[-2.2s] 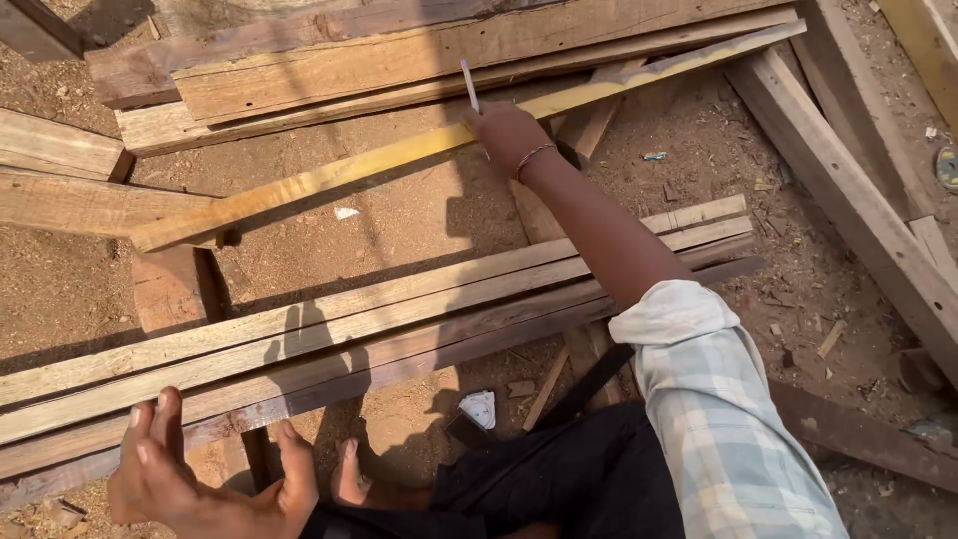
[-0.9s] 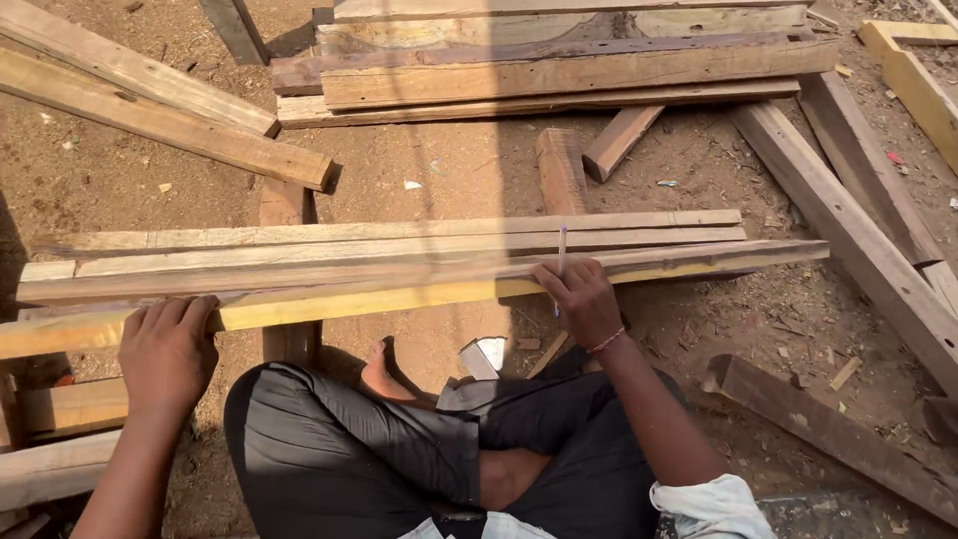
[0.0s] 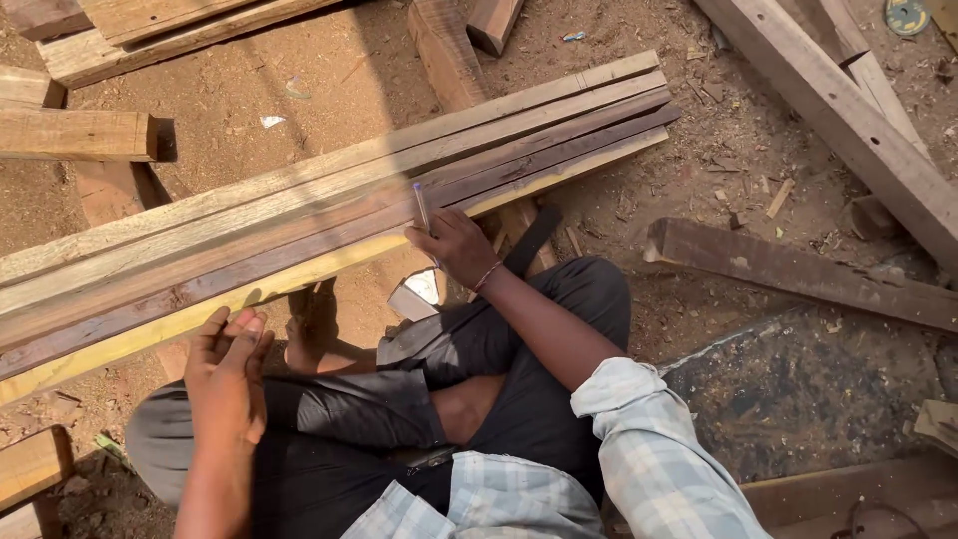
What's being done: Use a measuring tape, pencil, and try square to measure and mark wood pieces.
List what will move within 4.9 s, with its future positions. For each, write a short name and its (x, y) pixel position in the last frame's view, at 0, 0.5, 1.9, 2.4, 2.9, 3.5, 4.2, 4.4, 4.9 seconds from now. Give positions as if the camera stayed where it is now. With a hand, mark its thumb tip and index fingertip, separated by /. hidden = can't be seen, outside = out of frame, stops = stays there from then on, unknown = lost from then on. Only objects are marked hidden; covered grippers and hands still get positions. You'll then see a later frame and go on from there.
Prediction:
yellow-edged wooden plank: (307, 274) (325, 254) (369, 218) (277, 222) (168, 36) outside stops
plank with black-stained edge: (165, 13) (165, 13) (165, 13) (165, 13) (165, 13) (165, 13) outside outside hidden
white pen with blue cap: (425, 217) (582, 197) hidden hidden hidden (365, 20) outside outside (298, 26)
left hand: (246, 323)/(230, 311) (314, 239)/(318, 242) (343, 225)/(359, 217) (303, 221)/(308, 222) outside (171, 219)/(112, 202) (227, 219)/(162, 205) (224, 219)/(154, 206) (212, 280)/(46, 297)
right hand: (425, 242)/(411, 227) (545, 214)/(577, 195) (587, 137)/(592, 156) unknown

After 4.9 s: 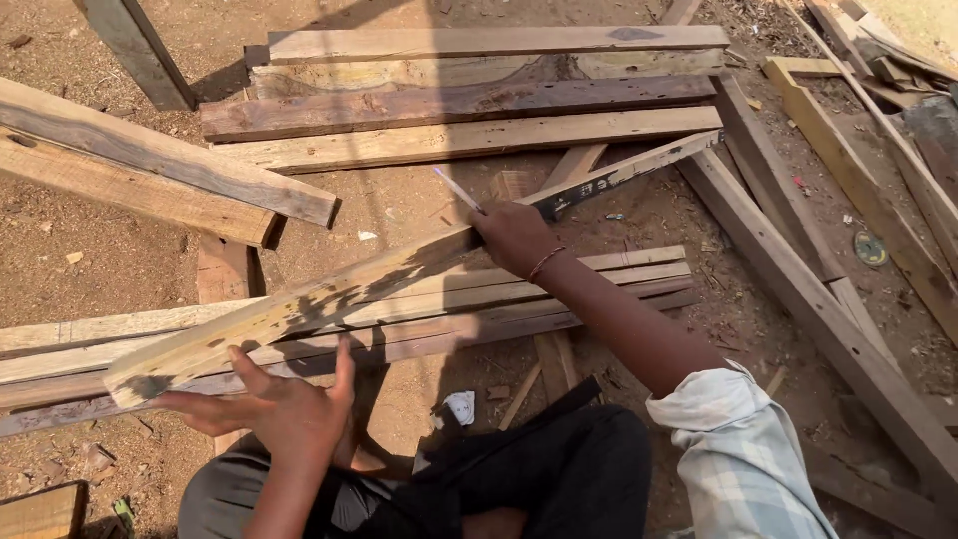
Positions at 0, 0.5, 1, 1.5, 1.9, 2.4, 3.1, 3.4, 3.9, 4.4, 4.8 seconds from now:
plank with black-stained edge: (434, 258) (391, 354) (407, 326) (368, 426) (323, 446) (352, 387) (376, 377) (440, 353) (383, 366) (397, 370) (370, 361)
white pen with blue cap: (460, 192) (442, 236) (504, 232) (518, 313) (507, 324) (538, 364) (622, 321) (571, 361) (551, 349) (568, 340) (571, 346)
left hand: (340, 362)/(245, 357) (177, 416)/(136, 390) (130, 420)/(112, 397) (130, 412)/(131, 398) (293, 377)/(246, 363) (410, 347)/(410, 357) (421, 348)/(419, 355) (418, 341)/(417, 346) (394, 346)/(393, 341) (390, 336)/(416, 342) (404, 341)/(393, 352)
right hand: (485, 237)/(477, 226) (435, 327)/(429, 264) (523, 274)/(516, 260) (510, 355)/(501, 333) (488, 350)/(484, 325) (535, 356)/(524, 359) (598, 344)/(603, 332) (563, 339)/(555, 345) (533, 330)/(521, 330) (543, 321)/(539, 321) (543, 330)/(538, 332)

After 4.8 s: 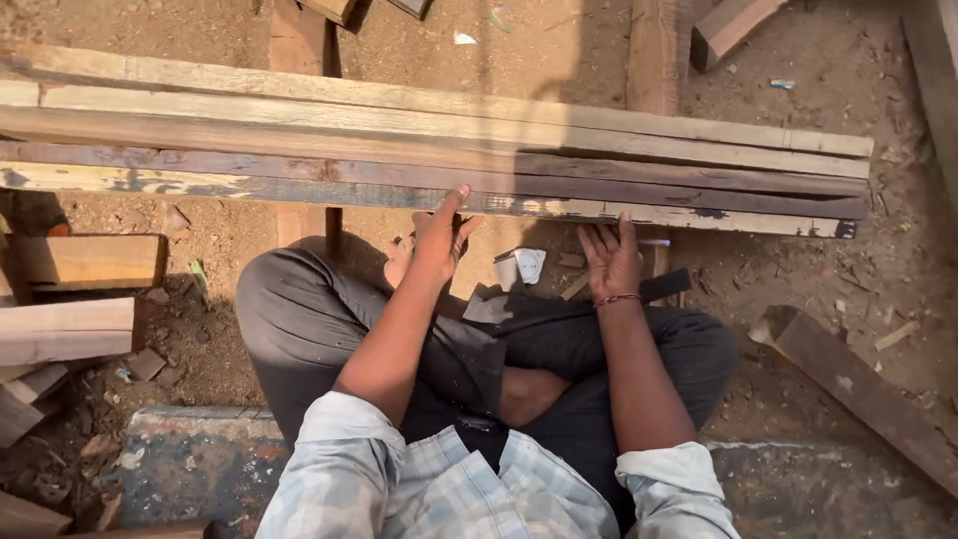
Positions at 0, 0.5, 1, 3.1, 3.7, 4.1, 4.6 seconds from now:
plank with black-stained edge: (419, 199) (493, 193) (518, 193) stops
blue and white tape measure: (528, 265) (528, 265) (527, 257) (286, 209) (393, 220) (383, 221) (491, 287)
white pen with blue cap: (651, 243) (646, 238) (648, 252) (899, 234) (908, 248) (902, 251) (717, 301)
left hand: (462, 190)/(447, 201) (458, 184)/(456, 193) (519, 265)/(518, 234) (290, 155)/(274, 130) (321, 231)/(324, 219) (378, 229)/(368, 223) (511, 295)/(500, 276)
right hand: (625, 216)/(615, 218) (630, 215)/(614, 219) (646, 221)/(628, 216) (842, 239)/(843, 234) (855, 252)/(857, 248) (846, 255)/(847, 244) (679, 312)/(689, 296)

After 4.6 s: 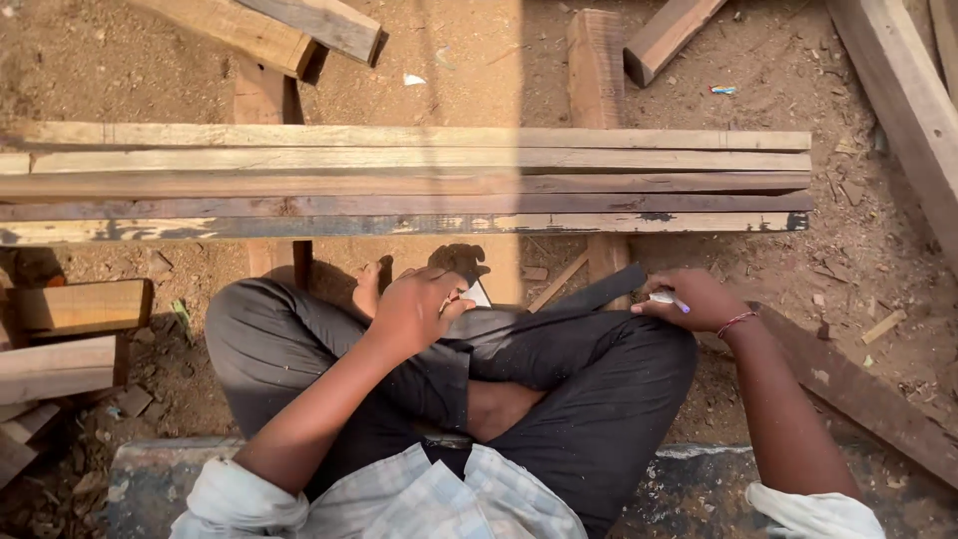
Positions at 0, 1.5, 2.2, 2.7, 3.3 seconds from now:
plank with black-stained edge: (374, 225) (446, 163) outside stops
blue and white tape measure: (454, 301) (520, 270) stops
white pen with blue cap: (669, 301) hidden (403, 50) outside outside
left hand: (468, 305)/(458, 289) (405, 175)/(405, 180) (292, 130)/(249, 95) (320, 122)/(265, 91) (317, 127)/(263, 94)
right hand: (634, 313)/(646, 298) (781, 218)/(773, 201) (353, 9)/(345, 24) outside outside

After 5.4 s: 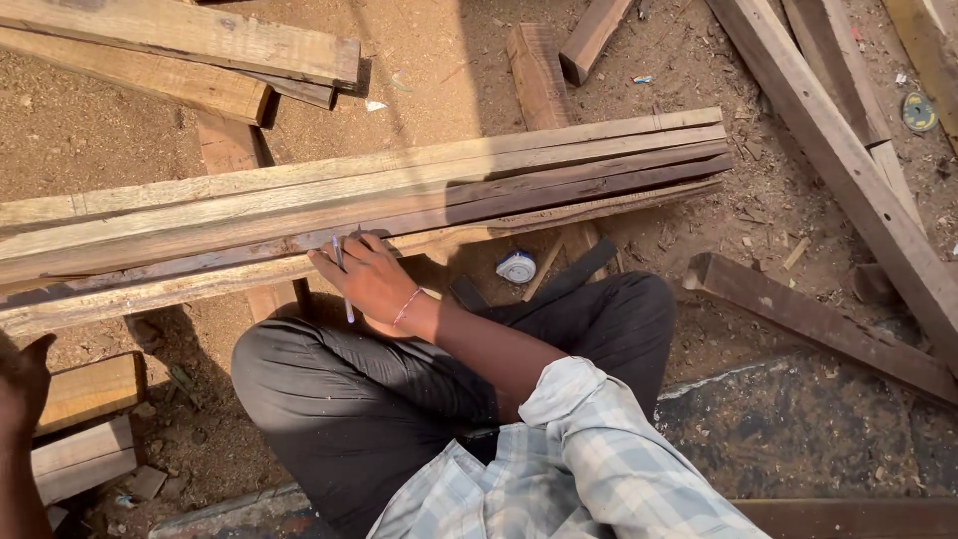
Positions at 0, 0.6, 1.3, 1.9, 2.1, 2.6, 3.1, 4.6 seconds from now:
pale rough-edged wooden plank: (329, 260) (371, 253) (387, 253) (389, 257) (380, 257) (378, 256) (359, 257) (409, 255)
white pen with blue cap: (343, 279) (557, 240) (572, 233) (544, 247) (542, 245) (545, 245) (548, 241) (497, 201)
left hand: (67, 341)/(51, 332) (403, 239)/(400, 257) (393, 243)/(365, 271) (360, 251)/(358, 261) (358, 249)/(358, 259) (365, 245)/(362, 258) (393, 250)/(366, 263) (401, 233)/(354, 182)
right hand: (344, 278)/(315, 255) (545, 214)/(555, 205) (561, 217)/(558, 219) (532, 226)/(521, 230) (532, 225)/(518, 228) (532, 222)/(520, 230) (535, 221)/(526, 226) (472, 209)/(497, 171)

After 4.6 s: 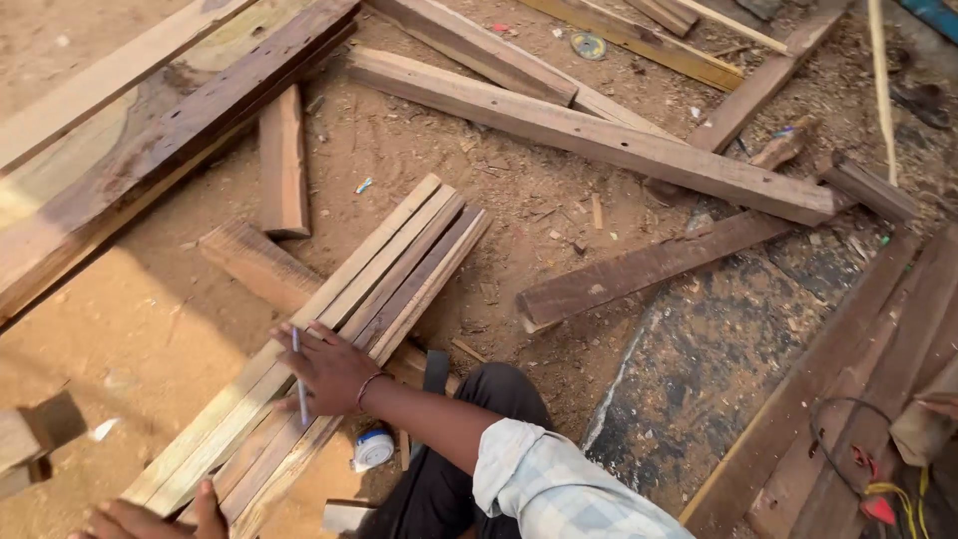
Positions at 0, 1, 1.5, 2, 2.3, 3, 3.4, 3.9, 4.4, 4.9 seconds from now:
white pen with blue cap: (299, 374) (304, 355) (305, 359) (224, 373) (217, 397) (219, 408) (221, 406) (217, 408) (214, 408) (204, 420)
left hand: (224, 486)/(141, 482) (157, 511)/(48, 538) (159, 515)/(58, 537) (158, 519)/(59, 538) (161, 523)/(61, 538) (267, 527)/(176, 481) (261, 532)/(169, 485) (262, 532)/(171, 482) (261, 534)/(165, 482) (256, 534)/(161, 480)
right hand: (278, 405)/(280, 350) (284, 384)/(279, 334) (282, 389)/(278, 341) (202, 422)/(222, 367) (185, 435)/(214, 397) (182, 439)/(213, 400) (184, 442)/(217, 400) (181, 446)/(210, 402) (175, 442)/(213, 402) (159, 452)/(200, 405)

